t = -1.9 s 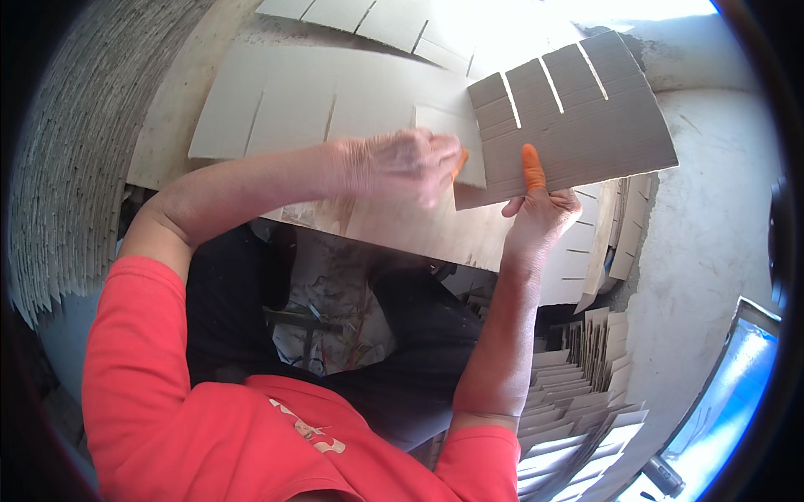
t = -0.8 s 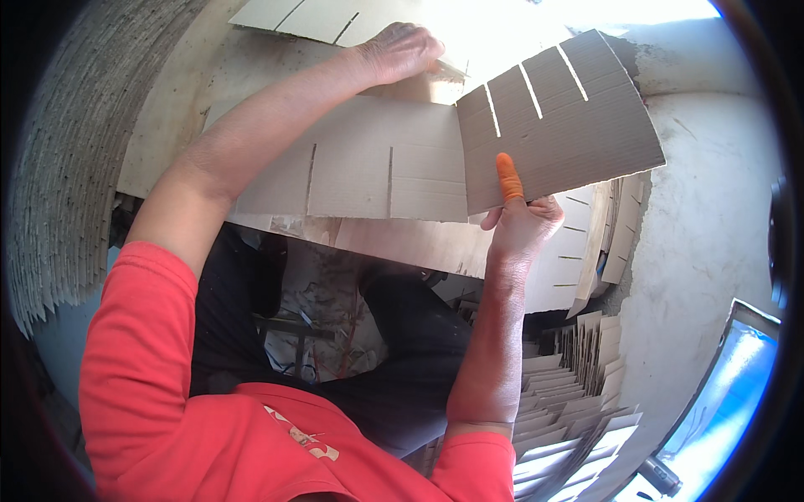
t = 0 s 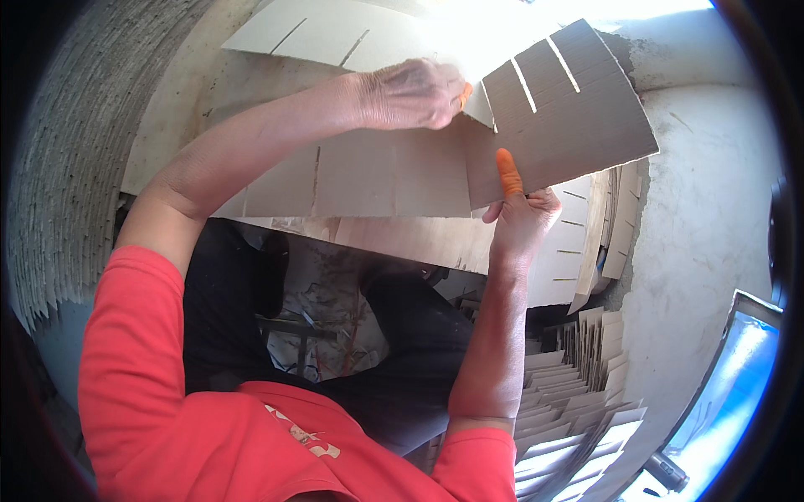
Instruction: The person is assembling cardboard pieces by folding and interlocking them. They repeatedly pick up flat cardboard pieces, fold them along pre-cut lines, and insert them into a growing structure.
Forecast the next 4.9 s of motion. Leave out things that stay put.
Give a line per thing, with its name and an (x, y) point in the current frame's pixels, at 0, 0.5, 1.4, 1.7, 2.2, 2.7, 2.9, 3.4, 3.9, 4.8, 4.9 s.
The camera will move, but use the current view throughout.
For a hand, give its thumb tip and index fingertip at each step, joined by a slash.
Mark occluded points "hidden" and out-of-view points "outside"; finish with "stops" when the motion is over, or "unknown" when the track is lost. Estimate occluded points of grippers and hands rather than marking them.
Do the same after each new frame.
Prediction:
short slotted cardboard piece: (559, 119) (560, 122) (567, 127) (558, 115) (558, 111) (573, 133) (571, 139) (575, 150) (571, 150) (544, 127) (544, 127)
long slotted cardboard strip: (352, 169) (348, 180) (370, 222) (361, 218) (361, 214) hidden hidden hidden hidden hidden hidden
long slotted cardboard strip: (364, 44) (339, 59) (371, 145) (363, 147) (363, 161) (365, 223) hidden hidden hidden hidden hidden
long slotted cardboard strip: hidden hidden (371, 27) (361, 17) (373, 13) (351, 85) (363, 134) (381, 160) (379, 162) (359, 160) (358, 160)
long slotted cardboard strip: hidden hidden hidden hidden hidden (384, 3) (384, 3) (382, 12) (369, 16) outside outside
left hand: (434, 95)/(457, 82) (433, 116)/(448, 108) (405, 65)/(405, 59) (435, 46)/(447, 35) (454, 72)/(470, 62) (443, 172)/(459, 158) (463, 237)/(474, 191) (410, 59)/(403, 47) (412, 51)/(412, 51) (455, 20)/(461, 16) (458, 26)/(465, 21)
right hand: (504, 156)/(500, 165) (524, 168)/(523, 169) (528, 175)/(526, 175) (512, 178)/(515, 172) (510, 169)/(510, 175) (557, 187)/(566, 189) (557, 192)/(562, 198) (556, 209)/(567, 203) (552, 211)/(564, 205) (530, 195)/(537, 189) (529, 195)/(537, 187)

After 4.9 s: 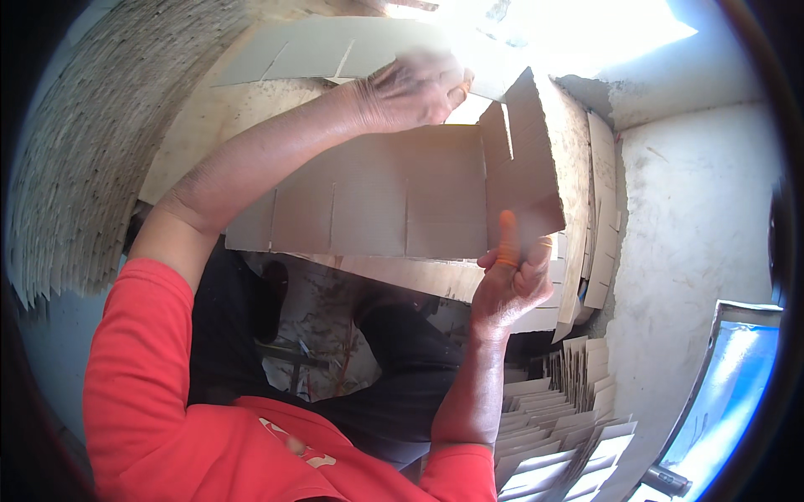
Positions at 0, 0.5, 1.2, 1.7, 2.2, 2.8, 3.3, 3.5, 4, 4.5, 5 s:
short slotted cardboard piece: (523, 169) (550, 162) (426, 273) (460, 273) (490, 376) (398, 401) stops
long slotted cardboard strip: hidden (349, 270) (300, 282) (349, 303) (378, 363) (266, 341) stops
long slotted cardboard strip: hidden hidden (326, 209) (308, 200) (374, 248) (327, 212) (311, 202) (310, 200) (326, 234) stops
long slotted cardboard strip: (371, 195) (351, 233) (345, 177) (319, 172) (391, 212) (315, 172) (315, 172) (315, 172) (340, 175) (324, 181) (298, 193)
long slotted cardboard strip: (358, 50) (334, 95) (378, 148) (331, 141) (383, 164) (318, 133) (318, 133) (318, 133) (318, 133) (318, 133) (337, 122)
short slotted cardboard piece: hidden hidden hidden (540, 244) (543, 240) (628, 221) (515, 200) (515, 192) (493, 198) (462, 189) (454, 196)
left hand: (454, 85)/(460, 81) (467, 169)/(462, 170) (354, 152)/(372, 75) (431, 261)/(467, 188) (354, 258)/(375, 200) (303, 232)/(315, 217) (309, 236)/(318, 223) (307, 234)/(316, 220) (305, 183)/(321, 173) (320, 193)/(324, 183) (321, 100)/(323, 100)
right hand: (508, 224)/(514, 218) (518, 233)/(580, 204) (538, 150)/(549, 128) (494, 291)/(542, 283) (527, 286)/(535, 293) (626, 300)/(692, 259) (539, 284)/(605, 203) (539, 279)/(605, 200) (520, 274)/(588, 196) (492, 264)/(534, 181) (484, 272)/(529, 190)

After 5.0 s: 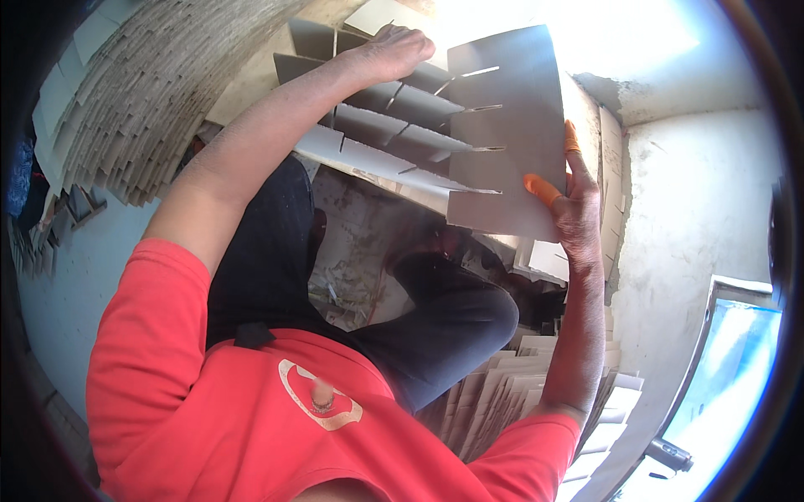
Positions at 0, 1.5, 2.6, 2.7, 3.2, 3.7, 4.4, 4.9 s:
long slotted cardboard strip: (383, 132) (430, 156) (387, 125) stops
long slotted cardboard strip: (396, 100) (396, 100) (390, 81) (386, 83) (383, 81) (382, 77) (398, 94) (398, 94)
long slotted cardboard strip: (421, 73) (415, 60) (415, 60) (415, 60) (415, 60) (415, 60) (419, 56) (424, 59)
short slotted cardboard piece: (505, 136) (494, 127) (492, 129) (490, 128) (494, 128) (493, 126) (490, 119) (487, 111)
left hand: (405, 56)/(408, 56) (409, 148)/(405, 146) (425, 123)/(417, 117) (427, 125)/(418, 117) (427, 119)/(419, 114) (431, 124)/(422, 116) (439, 60)/(432, 45) (420, 55)/(425, 49)
right hand: (531, 182)/(559, 131) (522, 157)/(524, 111) (517, 173)/(525, 129) (513, 169)/(514, 123) (513, 180)/(528, 124) (510, 172)/(524, 113) (501, 183)/(526, 134) (499, 175)/(523, 130)

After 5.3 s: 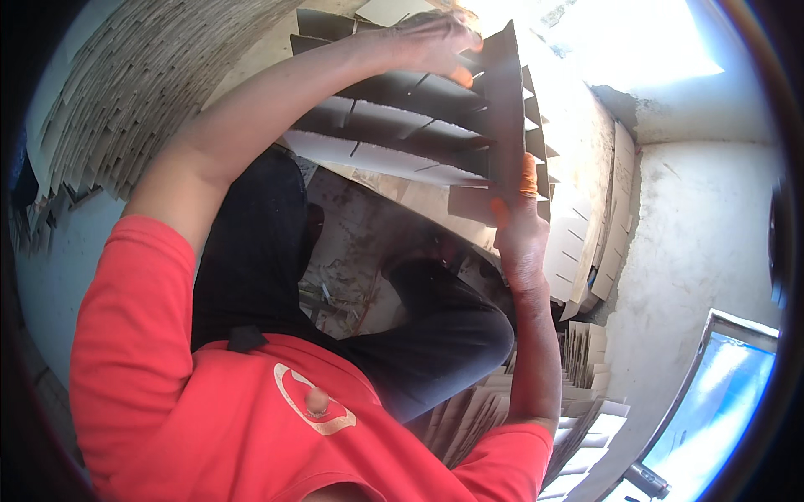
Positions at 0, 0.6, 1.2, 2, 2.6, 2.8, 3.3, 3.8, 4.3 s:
short slotted cardboard piece: (534, 125) (534, 125) (534, 125) (525, 142) (525, 168) (527, 173) (550, 177) (508, 216) (508, 216)
long slotted cardboard strip: (383, 159) (383, 159) (383, 159) (389, 151) (426, 157) (424, 154) (433, 159) (421, 153) (421, 153)
long slotted cardboard strip: (389, 125) (389, 125) (389, 125) (396, 112) (446, 131) (453, 125) (451, 124) (420, 113) (403, 107)
long slotted cardboard strip: (404, 94) (415, 93) (406, 92) (409, 79) (433, 78) (399, 67) (464, 93) (395, 67) (395, 67)
long slotted cardboard strip: (427, 50) (402, 43) (406, 40) (434, 51) (444, 53) (442, 50) (461, 59) (405, 39) (405, 39)
short slotted cardboard piece: (500, 125) (503, 127) (498, 126) (483, 123) (481, 153) (484, 150) (502, 152) (466, 198) (466, 198)
short slotted cardboard piece: (569, 238) (569, 238) (569, 238) (569, 238) (569, 238) (574, 239) (574, 234) (580, 138) (521, 97)
left hand: (455, 67)/(455, 54) (438, 85)/(434, 83) (452, 85)/(437, 67) (450, 51)/(467, 37) (535, 151)/(552, 111) (537, 141)/(545, 101) (423, 136)/(449, 94) (398, 147)/(411, 125) (397, 138)/(407, 132)
right hand: (500, 203)/(530, 157) (500, 209)/(534, 167) (528, 152)/(569, 122) (532, 100)/(538, 99) (522, 257)/(550, 261) (523, 264)/(533, 268) (550, 260)/(562, 265) (590, 198)/(642, 148) (549, 150)/(606, 85)

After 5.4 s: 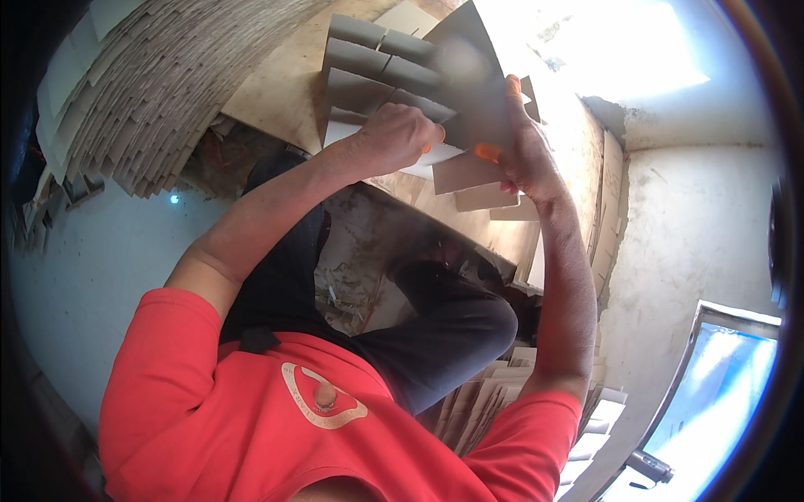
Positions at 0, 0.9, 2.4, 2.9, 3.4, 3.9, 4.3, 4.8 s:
short slotted cardboard piece: (518, 207) (545, 165) (511, 216) (511, 216) (511, 216) (524, 186) (567, 246) hidden
long slotted cardboard strip: (430, 159) (449, 167) (384, 149) (384, 149) (384, 149) (441, 145) (498, 186) (557, 410)
long slotted cardboard strip: (421, 113) (480, 144) (382, 106) (377, 101) (404, 108) (456, 115) hidden hidden
long slotted cardboard strip: (408, 75) (457, 100) (380, 70) (380, 70) (380, 70) (457, 96) hidden hidden
long slotted cardboard strip: (408, 45) (462, 74) (377, 40) (377, 40) (377, 40) (465, 80) hidden hidden
short slotted cardboard piece: (484, 197) (509, 155) (487, 199) (487, 199) (487, 199) (485, 153) hidden hidden
short slotted cardboard piece: (475, 107) (455, 158) (441, 190) (441, 190) (441, 190) (445, 128) hidden hidden
short slotted cardboard piece: hidden hidden (475, 90) (437, 90) (399, 90) (372, 88) hidden hidden
left hand: (421, 144)/(429, 143) (437, 165)/(478, 129) (372, 133)/(379, 127) (369, 130)/(381, 126) (379, 128)/(386, 114) (387, 85)/(447, 39) (396, 85)/(416, 76) (478, 270)/(530, 248)
right hand: (480, 138)/(505, 92) (574, 188)/(590, 181) (535, 128)/(547, 87) (477, 108)/(480, 71) (397, 154)/(416, 105) (492, 105)/(502, 118) (446, 133)/(457, 111) (529, 465)/(559, 451)

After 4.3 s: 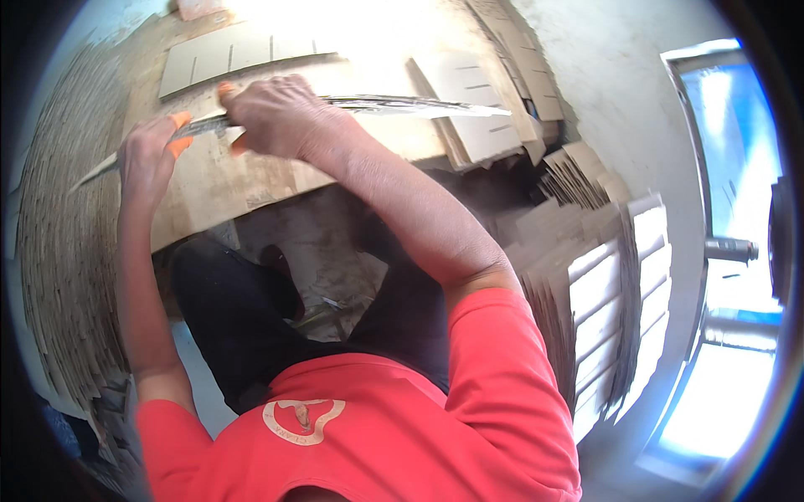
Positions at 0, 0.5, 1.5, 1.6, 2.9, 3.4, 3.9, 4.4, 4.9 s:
long slotted cardboard strip: (345, 110) (587, 269) (611, 295) stops
short slotted cardboard piece: (471, 100) (471, 100) (471, 100) (471, 100) (466, 57) (398, 34) (395, 22) (387, 33) (374, 34)
long slotted cardboard strip: (245, 53) (245, 53) (245, 53) (245, 53) (247, 63) (214, 102) (237, 123) (242, 125) (266, 117)
left hand: (179, 138)/(184, 116) (331, 227)/(329, 173) (302, 154)/(297, 131) (298, 141)/(292, 120) (281, 59)/(283, 54) (289, 77)/(299, 61) (322, 116)/(330, 104) (332, 122)/(323, 103) (283, 67)/(281, 63)
right hand: (240, 128)/(235, 101) (596, 345)/(617, 315) (525, 202)/(530, 187) (498, 175)/(513, 163) (489, 97)/(493, 99) (412, 96)/(417, 88) (387, 95)/(393, 91) (371, 90)/(372, 96) (359, 88)/(361, 95)

